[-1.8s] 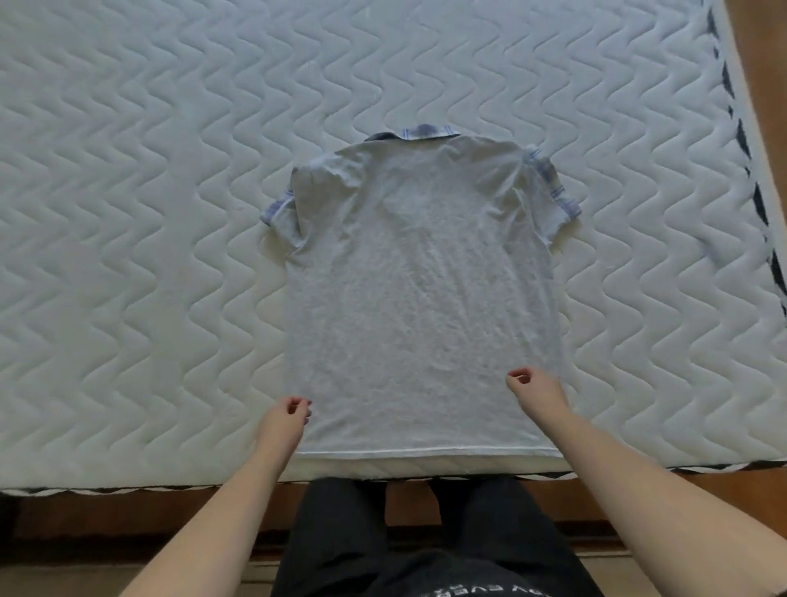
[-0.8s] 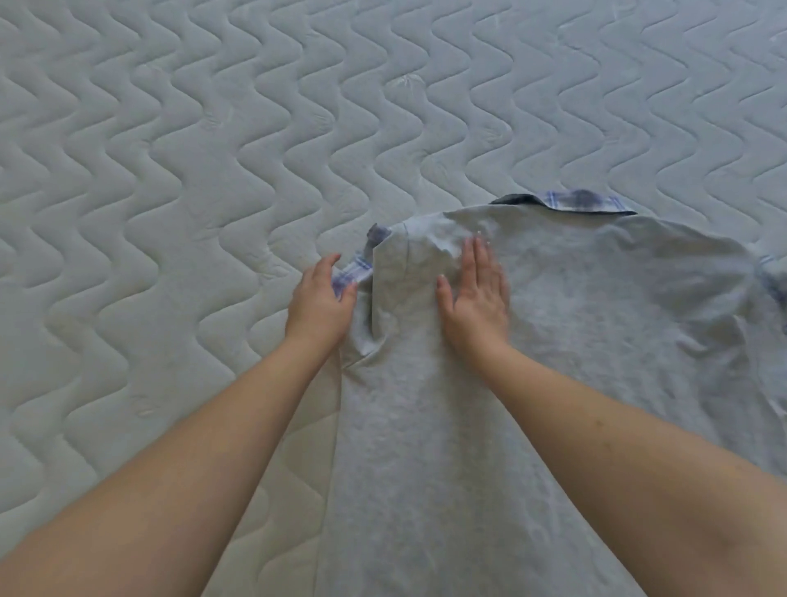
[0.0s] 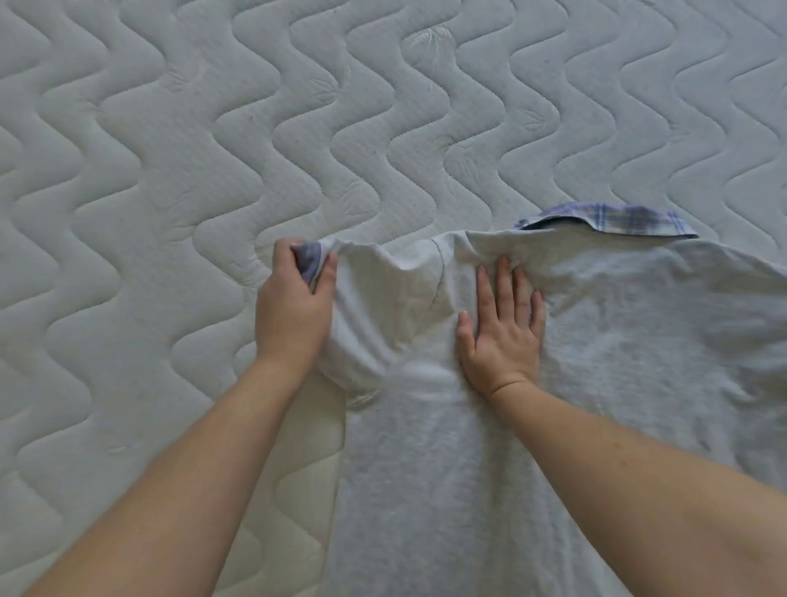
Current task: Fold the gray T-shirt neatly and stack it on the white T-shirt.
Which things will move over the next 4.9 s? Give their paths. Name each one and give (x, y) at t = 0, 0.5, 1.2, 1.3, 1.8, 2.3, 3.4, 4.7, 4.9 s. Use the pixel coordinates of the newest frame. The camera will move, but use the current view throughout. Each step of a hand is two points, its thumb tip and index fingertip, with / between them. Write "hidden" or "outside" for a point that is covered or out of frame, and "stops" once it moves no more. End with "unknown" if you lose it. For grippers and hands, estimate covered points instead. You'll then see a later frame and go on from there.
gray T-shirt with plaid collar and cuffs: (596, 474) (598, 476) (567, 472) (571, 475) (585, 471) (587, 473) (586, 469) (538, 461) (538, 461)
left hand: (331, 253)/(310, 261) (338, 286)/(321, 257) (435, 223)/(410, 223) (443, 223)/(414, 225) (270, 316)/(277, 323) (320, 374)/(312, 362) (428, 397)/(412, 356) (473, 285)/(479, 243) (638, 364)/(652, 315)
right hand: (464, 312)/(484, 268) (464, 311)/(484, 267) (466, 315)/(488, 267) (467, 314)/(487, 266) (467, 313)/(478, 269) (467, 313)/(480, 270) (467, 314)/(479, 269) (528, 322)/(523, 271) (709, 388)/(729, 342)

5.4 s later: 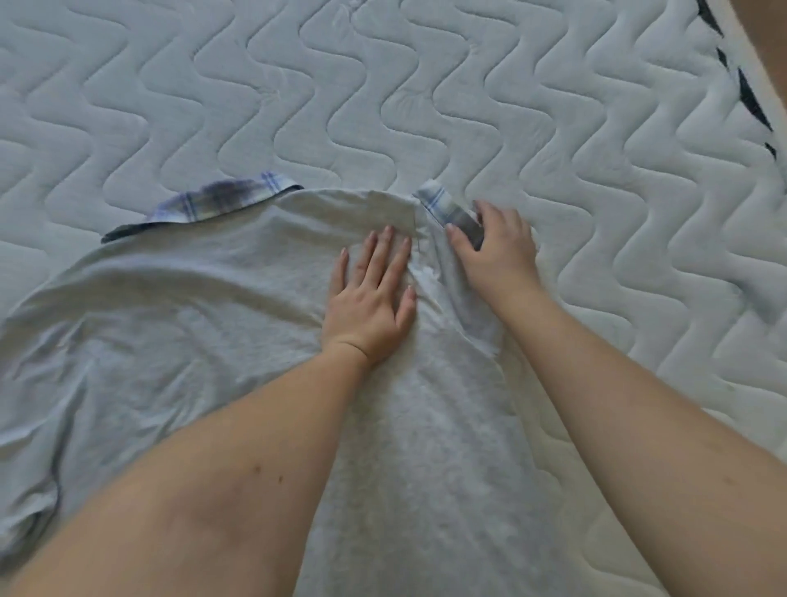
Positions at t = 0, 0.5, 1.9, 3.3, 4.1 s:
gray T-shirt with plaid collar and cuffs: (295, 468) (289, 484) (292, 470) (293, 469) (289, 465)
right hand: (448, 229)/(473, 206) (547, 249)/(567, 274) (342, 186)/(351, 131) (419, 207)/(435, 203) (487, 201)/(496, 204)

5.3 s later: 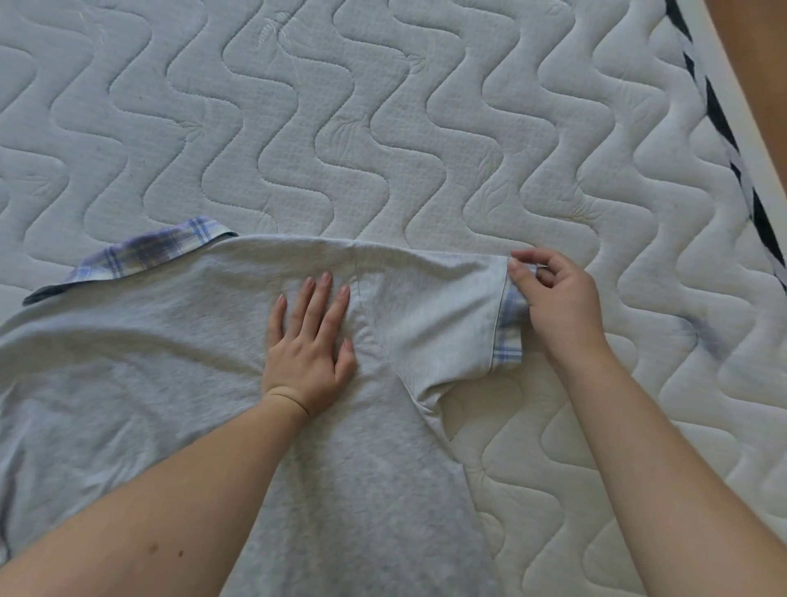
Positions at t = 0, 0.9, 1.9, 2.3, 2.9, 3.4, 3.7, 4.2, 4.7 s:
gray T-shirt with plaid collar and cuffs: (234, 505) (211, 522) (206, 526) (208, 527) (224, 521) (240, 503) stops
left hand: (346, 340)/(341, 286) (345, 339)/(340, 284) (346, 338)/(340, 283) (346, 336)/(340, 283) (347, 337)/(340, 284) (346, 338)/(343, 286) (348, 340)/(348, 292) (354, 339)/(356, 287) (279, 296)/(286, 251)
right hand: (510, 261)/(511, 257) (477, 364)/(477, 356) (479, 396)/(493, 385) (472, 422)/(500, 422) (410, 418)/(421, 390) (368, 310)/(372, 265) (385, 311)/(396, 266) (398, 312)/(407, 264) (395, 310)/(406, 264)

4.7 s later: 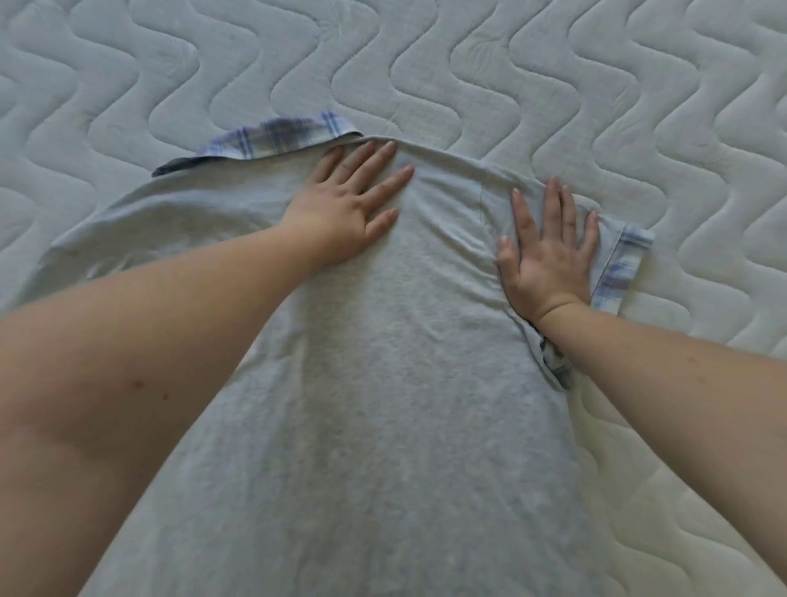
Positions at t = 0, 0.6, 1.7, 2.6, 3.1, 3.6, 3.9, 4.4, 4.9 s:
gray T-shirt with plaid collar and cuffs: (332, 400) (332, 400) (332, 400) (336, 392) (340, 415) (340, 415) (340, 415) (340, 415) (332, 408)
left hand: (395, 208)/(406, 164) (300, 417)/(272, 366) outside outside outside (189, 538)/(195, 529) (91, 448)/(96, 446) (67, 318)/(35, 311) (43, 254)/(35, 239)
right hand: (505, 240)/(520, 195) (345, 380)/(350, 329) outside outside outside (360, 497)/(348, 511) (244, 388)/(236, 386) (143, 281)/(150, 281) (189, 201)/(182, 203)

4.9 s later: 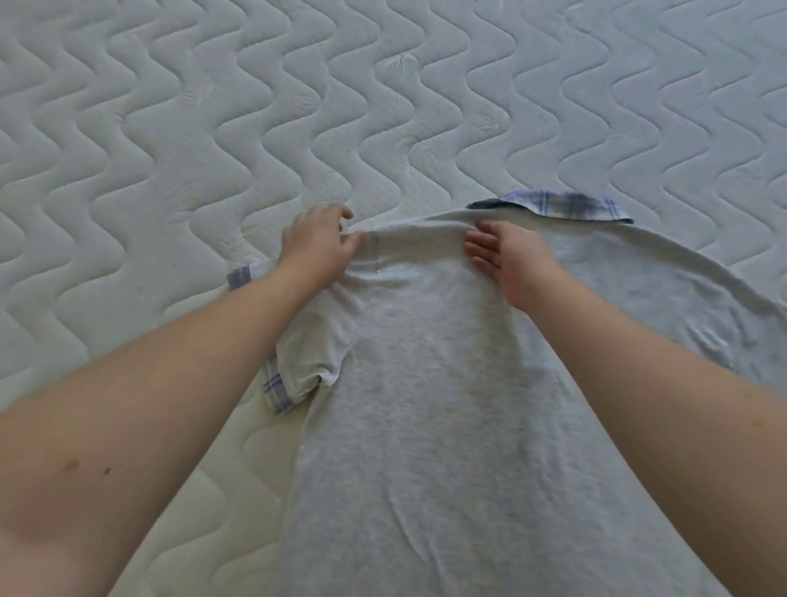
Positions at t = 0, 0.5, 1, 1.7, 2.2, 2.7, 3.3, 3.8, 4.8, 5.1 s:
gray T-shirt with plaid collar and cuffs: (541, 437) (529, 438) (530, 440) (530, 436) (529, 434) (535, 433) (534, 439) (561, 461) (564, 443) (574, 437)
left hand: (359, 228)/(348, 214) (383, 227)/(396, 220) (402, 229)/(398, 232) (413, 224)/(395, 235) (406, 229)/(397, 234) (410, 234)/(390, 229) (339, 276)/(328, 275) (491, 275)/(508, 270) (442, 225)/(437, 221) (442, 213)/(443, 215)
right hand: (485, 225)/(473, 224) (497, 211)/(482, 202) (478, 195)/(495, 198) (474, 191)/(491, 189) (436, 279)/(463, 237) (431, 285)/(445, 237) (424, 283)/(431, 241) (524, 267)/(501, 278) (527, 363)/(534, 355) (561, 316)/(576, 308)

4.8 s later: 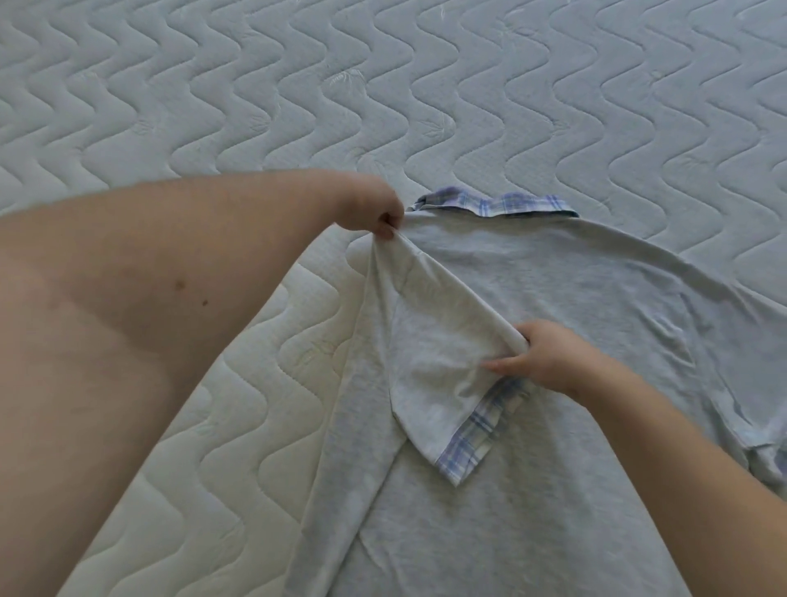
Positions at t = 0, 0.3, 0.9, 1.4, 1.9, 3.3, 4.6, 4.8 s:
gray T-shirt with plaid collar and cuffs: (523, 443) (534, 436) (550, 455) (541, 476) (541, 491) (538, 499) (545, 495) (545, 473)
left hand: (391, 232)/(387, 228) (391, 220)/(394, 222) (366, 332)/(348, 333) (349, 524)/(341, 525) outside outside outside/(369, 595) (399, 595)/(406, 548)
right hand: (477, 364)/(485, 355) (511, 314)/(525, 305) (392, 460)/(409, 461) (354, 507)/(354, 492) outside outside (408, 518)/(435, 506) (419, 489)/(430, 486)

